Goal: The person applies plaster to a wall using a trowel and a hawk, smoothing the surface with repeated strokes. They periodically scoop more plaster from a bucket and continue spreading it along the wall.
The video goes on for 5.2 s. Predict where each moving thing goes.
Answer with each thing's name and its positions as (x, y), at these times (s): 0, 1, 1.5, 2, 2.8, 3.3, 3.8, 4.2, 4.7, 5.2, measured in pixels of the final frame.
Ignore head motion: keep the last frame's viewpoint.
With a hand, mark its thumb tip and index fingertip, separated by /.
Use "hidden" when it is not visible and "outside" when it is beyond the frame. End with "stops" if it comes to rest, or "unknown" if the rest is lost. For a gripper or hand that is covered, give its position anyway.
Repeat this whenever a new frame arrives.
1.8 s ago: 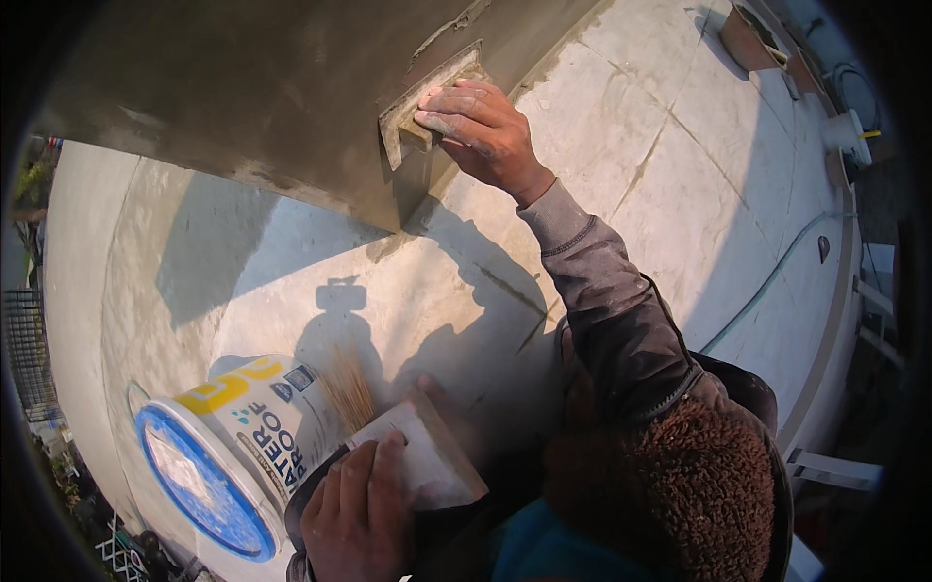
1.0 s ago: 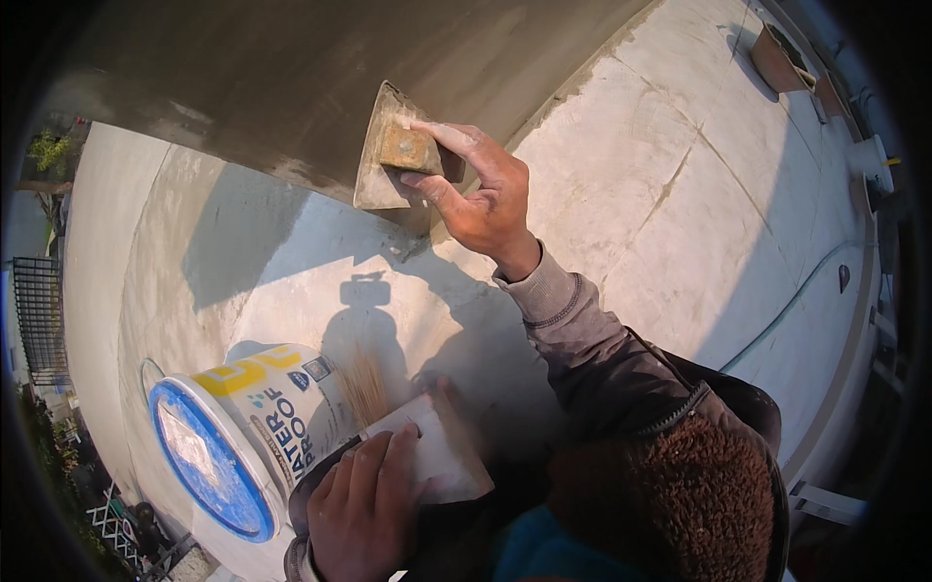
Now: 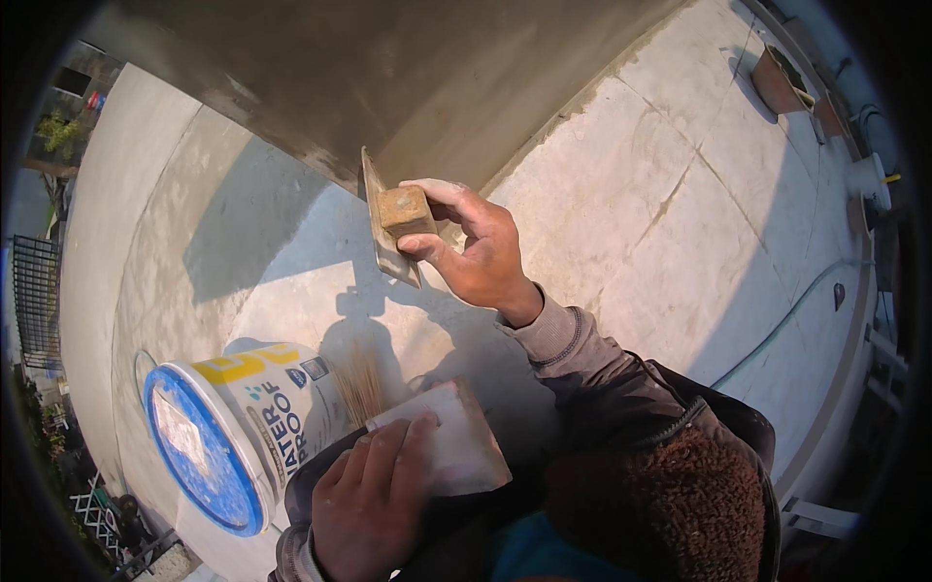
metal trowel with wooden handle: (395, 215) (452, 35) (479, 159) (486, 114) (460, 109) (359, 269) (508, 232) (405, 304) (429, 327) (388, 368)
red and white plastering float (hawk): (441, 441) (439, 433) (466, 435) (462, 432) (445, 435) (416, 425) (330, 347) (352, 354) (253, 356) (309, 390)
left hand: (450, 471)/(422, 420) (447, 463)/(419, 413) (465, 463)/(441, 412) (458, 467)/(435, 411) (434, 464)/(420, 408) (396, 467)/(359, 404) (326, 353)/(326, 301) (335, 353)/(348, 297) (241, 386)/(223, 335) (297, 402)/(284, 358)
right hand: (402, 244)/(410, 188) (481, 56)/(488, 3) (486, 184)/(486, 143) (511, 94)/(522, 93) (460, 134)/(483, 101) (374, 291)/(393, 236) (525, 247)/(518, 182) (399, 361)/(424, 257) (433, 318)/(406, 269) (432, 312)/(351, 283)

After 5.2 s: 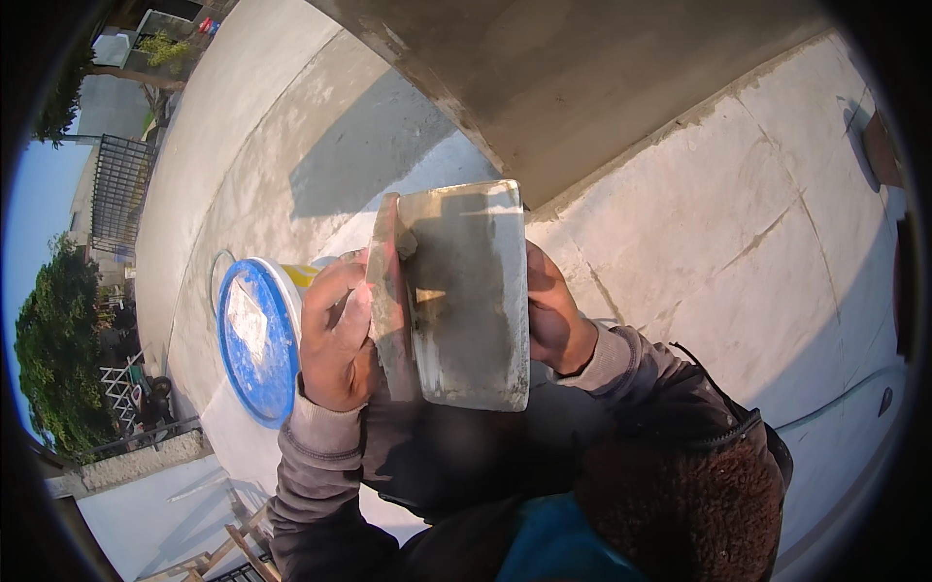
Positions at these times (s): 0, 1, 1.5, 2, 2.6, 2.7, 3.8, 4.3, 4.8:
metal trowel with wooden handle: (466, 295) (583, 126) (659, 93) (534, 147) (600, 100) (595, 101) (658, 108) (538, 153) (548, 215)
red and white plastering float (hawk): (390, 298) (434, 284) (412, 306) (421, 312) (418, 326) (419, 327) (432, 321) (433, 320) (453, 329)
left hand: (375, 308)/(379, 262) (400, 301)/(433, 250) (378, 325)/(407, 273) (390, 329)/(416, 281) (385, 350)/(410, 295) (382, 352)/(409, 296) (406, 340)/(422, 289) (406, 339)/(423, 288) (421, 352)/(437, 297)
right hand: (518, 255)/(454, 217) (597, 107)/(617, 92) (662, 96)/(673, 78) (532, 171)/(551, 140) (600, 111)/(622, 86) (597, 108)/(618, 82) (674, 98)/(688, 84) (540, 174)/(556, 150) (561, 214)/(575, 196)

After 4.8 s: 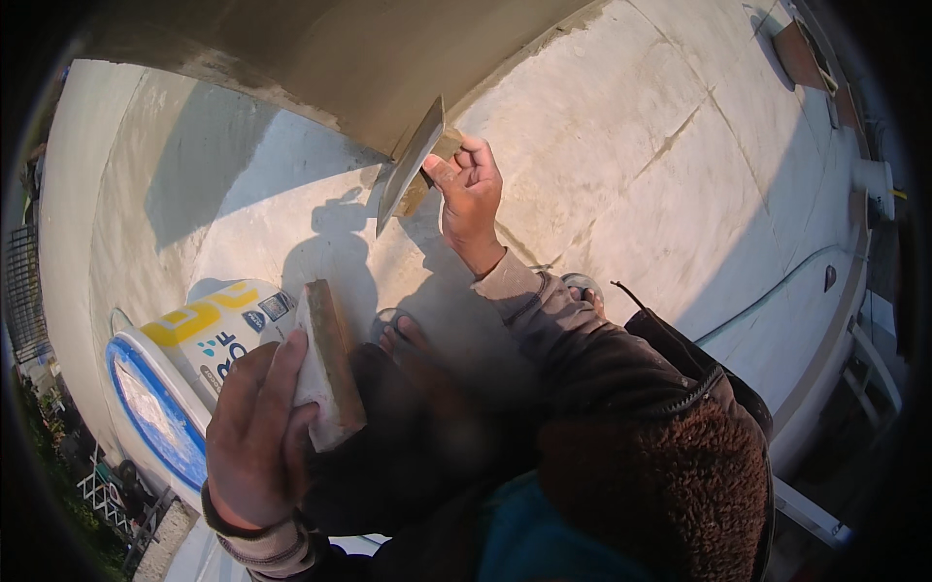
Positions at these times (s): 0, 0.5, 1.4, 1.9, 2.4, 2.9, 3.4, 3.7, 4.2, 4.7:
metal trowel with wooden handle: (415, 163) (457, 139) (740, 223) hidden hidden hidden hidden hidden (839, 84) (828, 95)
red and white plastering float (hawk): (329, 365) (340, 381) (485, 308) hidden hidden hidden hidden hidden hidden (810, 50)
left hand: (305, 405)/(294, 336) (325, 423)/(313, 350) (468, 286)/(486, 267) unknown
right hand: (431, 159)/(444, 131) (492, 127)/(485, 117) (756, 215)/(755, 179) unknown

